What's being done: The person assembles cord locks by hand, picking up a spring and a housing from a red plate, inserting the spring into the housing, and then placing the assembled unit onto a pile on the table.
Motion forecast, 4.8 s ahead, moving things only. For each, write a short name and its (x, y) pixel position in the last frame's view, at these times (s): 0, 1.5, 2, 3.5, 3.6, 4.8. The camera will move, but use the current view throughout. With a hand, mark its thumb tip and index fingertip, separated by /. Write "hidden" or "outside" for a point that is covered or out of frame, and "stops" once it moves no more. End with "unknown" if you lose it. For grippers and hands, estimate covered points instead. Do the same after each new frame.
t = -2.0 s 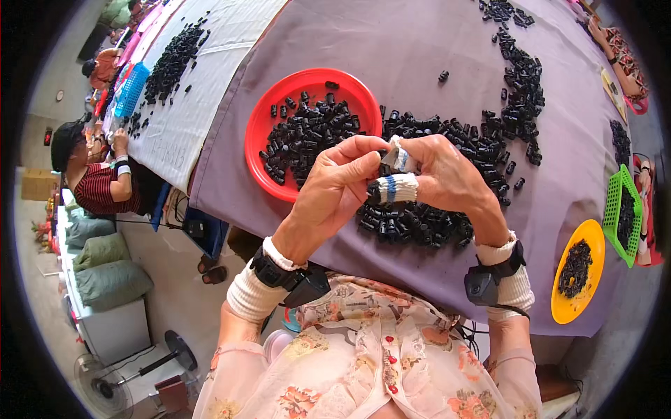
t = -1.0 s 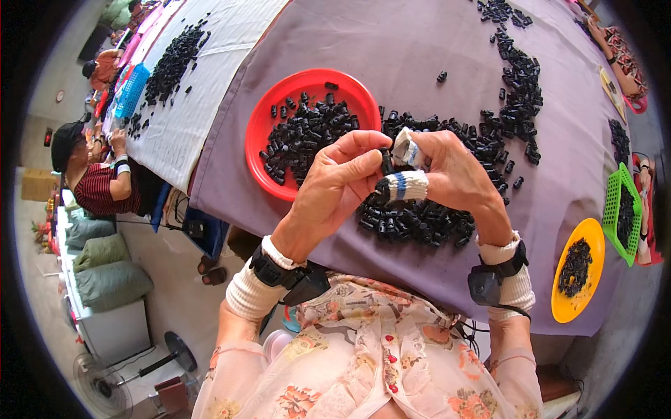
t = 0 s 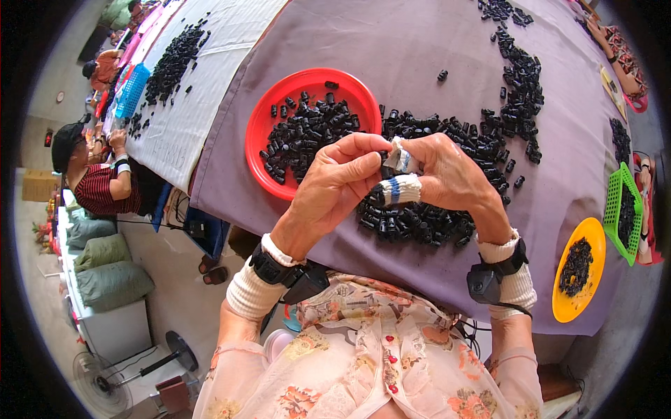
black plastic cord lock housing: (385, 164) (384, 162) (345, 153) hidden hidden hidden
small metal trimming blade: (392, 160) (399, 148) (394, 146) (473, 122) (471, 125) (420, 144)
left hand: (372, 153)/(385, 144) (373, 151)/(381, 140) (336, 140)/(345, 132) (399, 174)/(399, 168) (403, 180)/(403, 175) (356, 129)/(369, 126)
right hand: (383, 193)/(408, 172) (382, 184)/(401, 165) (381, 173)/(394, 161) (459, 130)/(447, 126) (457, 137)/(445, 134) (394, 174)/(408, 169)

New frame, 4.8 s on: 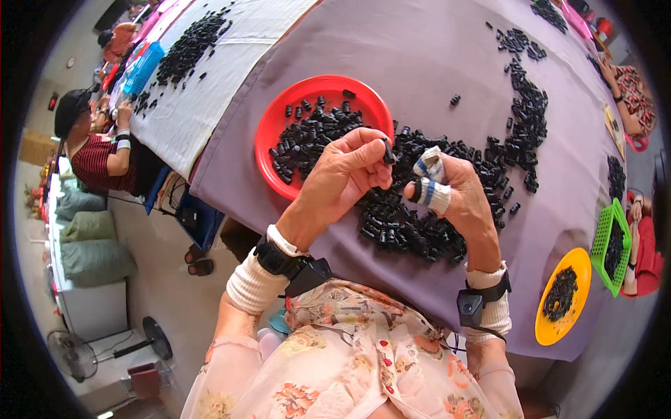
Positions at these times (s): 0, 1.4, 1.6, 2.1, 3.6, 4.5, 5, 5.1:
black plastic cord lock housing: (388, 152) (376, 154) (376, 150) (375, 151) (381, 160) (382, 168) (384, 172) (385, 173)
small metal trimming blade: (431, 163) (407, 136) (410, 134) (411, 141) (395, 151) (391, 156) (392, 159) (393, 161)
left hand: (373, 141)/(385, 140) (363, 136)/(372, 133) (362, 137)/(374, 131) (360, 145)/(377, 132) (366, 152)/(381, 140) (372, 149)/(387, 145) stops
right hand: (404, 188)/(416, 185) (374, 170)/(391, 154) (376, 168)/(393, 152) (377, 170)/(393, 154) (374, 192)/(391, 174) (373, 190)/(391, 174) (376, 191)/(394, 179) (378, 191)/(395, 180)

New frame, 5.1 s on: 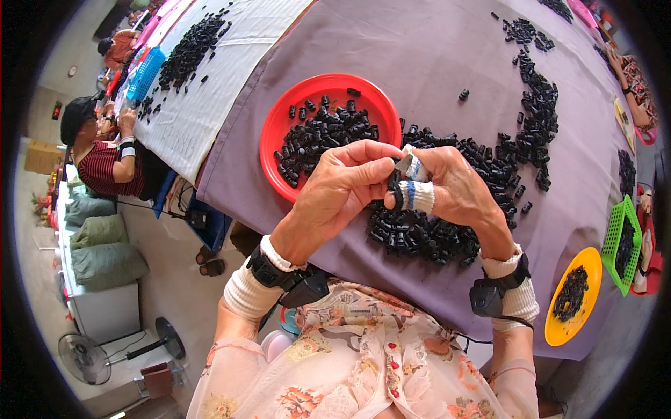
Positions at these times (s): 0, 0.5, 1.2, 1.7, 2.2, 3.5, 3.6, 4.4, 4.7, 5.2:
small metal trimming blade: (403, 164) (411, 166) (407, 174) (414, 169) (407, 173) (403, 183) (406, 176) (411, 172) (414, 167) (413, 165)
left hand: (383, 157)/(397, 152) (386, 167)/(400, 158) (392, 170)/(401, 161) (386, 168)/(401, 157) (385, 173)/(400, 160) (389, 172)/(400, 163) (389, 171)/(400, 162) (385, 171)/(398, 164) (389, 176)/(399, 161) (394, 172)/(399, 159)
right hand: (386, 198)/(404, 184) (391, 208)/(416, 187) (393, 207)/(416, 191) (393, 210)/(417, 191) (394, 218)/(415, 190) (390, 216)/(412, 196) (390, 215)/(414, 193) (394, 212)/(414, 190) (392, 206)/(411, 187) (393, 203)/(408, 183)

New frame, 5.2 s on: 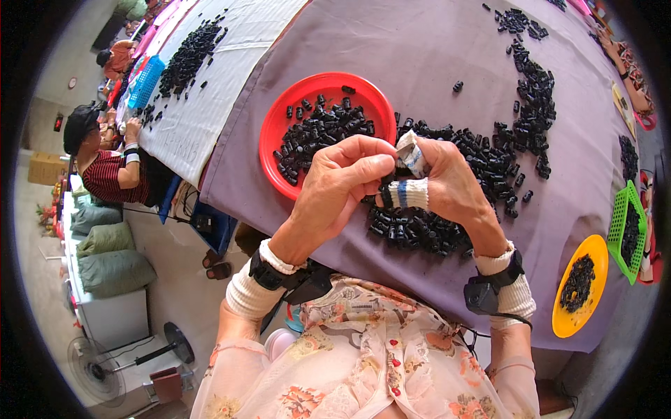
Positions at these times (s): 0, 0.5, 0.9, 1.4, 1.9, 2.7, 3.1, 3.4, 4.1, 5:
black plastic cord lock housing: (389, 174) (386, 170) (385, 168) (376, 155) hidden hidden hidden hidden hidden hidden
black plastic cord lock housing: hidden hidden hidden hidden hidden (404, 154) (382, 160) (372, 157) (372, 156) (387, 165)
small metal trimming blade: (406, 154) (403, 154) (404, 155) (411, 147) (481, 130) (468, 146) (411, 150) (405, 143) (407, 146) (400, 151)
left hand: (385, 161)/(391, 148) (382, 172)/(392, 152) (377, 167)/(392, 149) (368, 159)/(379, 139) (396, 169)/(397, 157) (399, 160)/(407, 146) (366, 153)/(382, 140) (356, 150)/(374, 137) (360, 145)/(373, 131) (373, 145)/(387, 142)
right hand: (387, 192)/(402, 172) (384, 193)/(401, 172) (386, 187)/(399, 170) (393, 179)/(399, 161) (450, 150)/(463, 156) (441, 167)/(448, 171) (385, 188)/(399, 174) (376, 181)/(390, 167) (378, 173)/(392, 165) (380, 186)/(398, 170)

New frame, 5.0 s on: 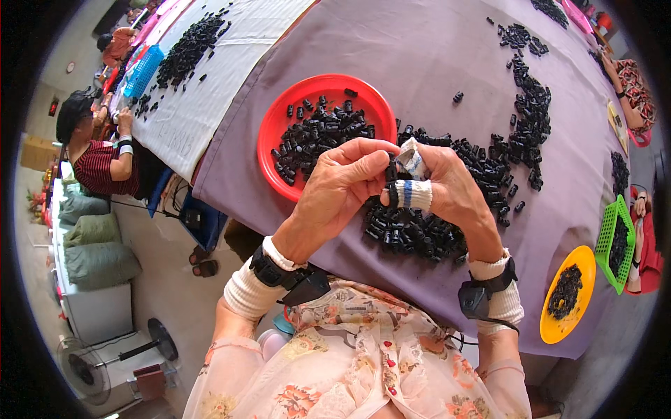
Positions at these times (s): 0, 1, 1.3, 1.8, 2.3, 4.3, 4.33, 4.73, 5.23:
left hand: (379, 150)/(392, 149) (385, 151)/(395, 151) (385, 143)/(398, 146) (384, 144)/(400, 142) (384, 147)/(400, 145) (389, 149)/(399, 155) (388, 149)/(399, 154) (386, 148)/(401, 146) (394, 159)/(398, 151)
right hand: (384, 192)/(401, 176) (382, 194)/(397, 178) (385, 192)/(406, 182) (391, 192)/(415, 175) (389, 193)/(413, 177) (396, 196)/(414, 178) (395, 196)/(414, 178) (395, 190)/(412, 173) (394, 190)/(410, 172)

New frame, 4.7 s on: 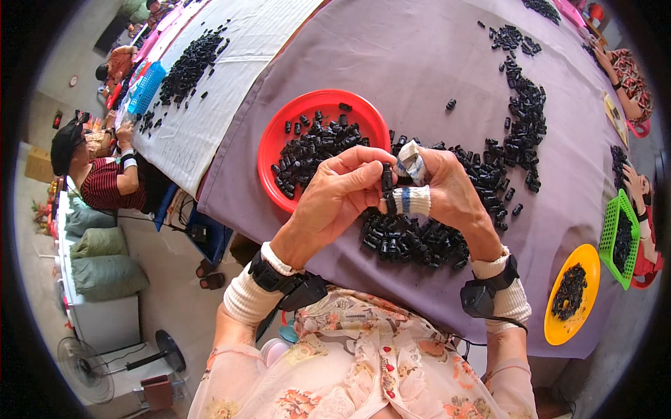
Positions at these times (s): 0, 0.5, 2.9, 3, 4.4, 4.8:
black plastic cord lock housing: (387, 178) (384, 185) (376, 171) (375, 171) (381, 171) (388, 178)
left hand: (375, 161)/(390, 157) (383, 170)/(388, 163) (359, 155)/(376, 149) (359, 155)/(376, 149) (365, 159)/(377, 152) (374, 163)/(388, 160)

